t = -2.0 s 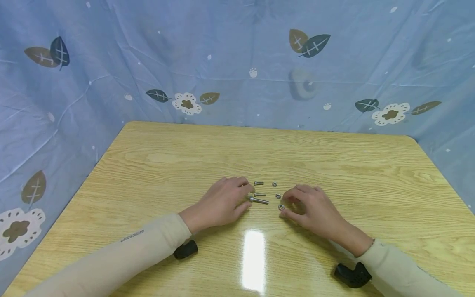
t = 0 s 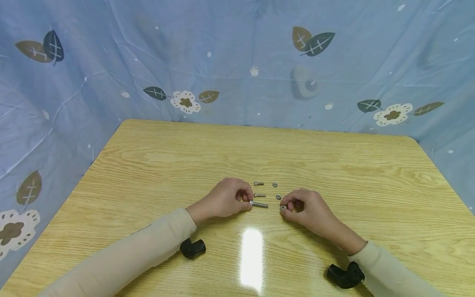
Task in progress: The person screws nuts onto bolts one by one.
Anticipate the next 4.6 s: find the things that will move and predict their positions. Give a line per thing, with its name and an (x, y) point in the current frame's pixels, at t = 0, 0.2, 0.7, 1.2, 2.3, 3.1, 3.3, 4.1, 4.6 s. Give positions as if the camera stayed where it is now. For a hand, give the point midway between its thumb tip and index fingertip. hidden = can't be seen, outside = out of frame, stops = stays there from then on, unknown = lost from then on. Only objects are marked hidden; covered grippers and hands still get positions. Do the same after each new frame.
large silver bolt: (259, 205) (258, 205) (259, 202) (261, 201) (267, 197) stops
large silver hex nut: (283, 208) (284, 204) (283, 201) (280, 201) stops
left hand: (253, 207) (253, 206) (252, 203) (255, 203) (260, 200) stops
right hand: (283, 210) (284, 206) (283, 204) (281, 203) (280, 200) stops

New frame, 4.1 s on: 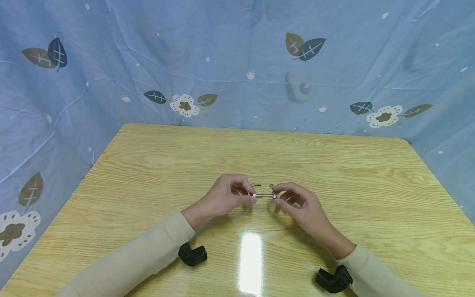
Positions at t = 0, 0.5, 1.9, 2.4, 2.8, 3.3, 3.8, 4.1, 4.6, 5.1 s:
left hand: (256, 200) (257, 198) (259, 195) (260, 192) (261, 194) (259, 191) (258, 188) (259, 192) (260, 192) (257, 188)

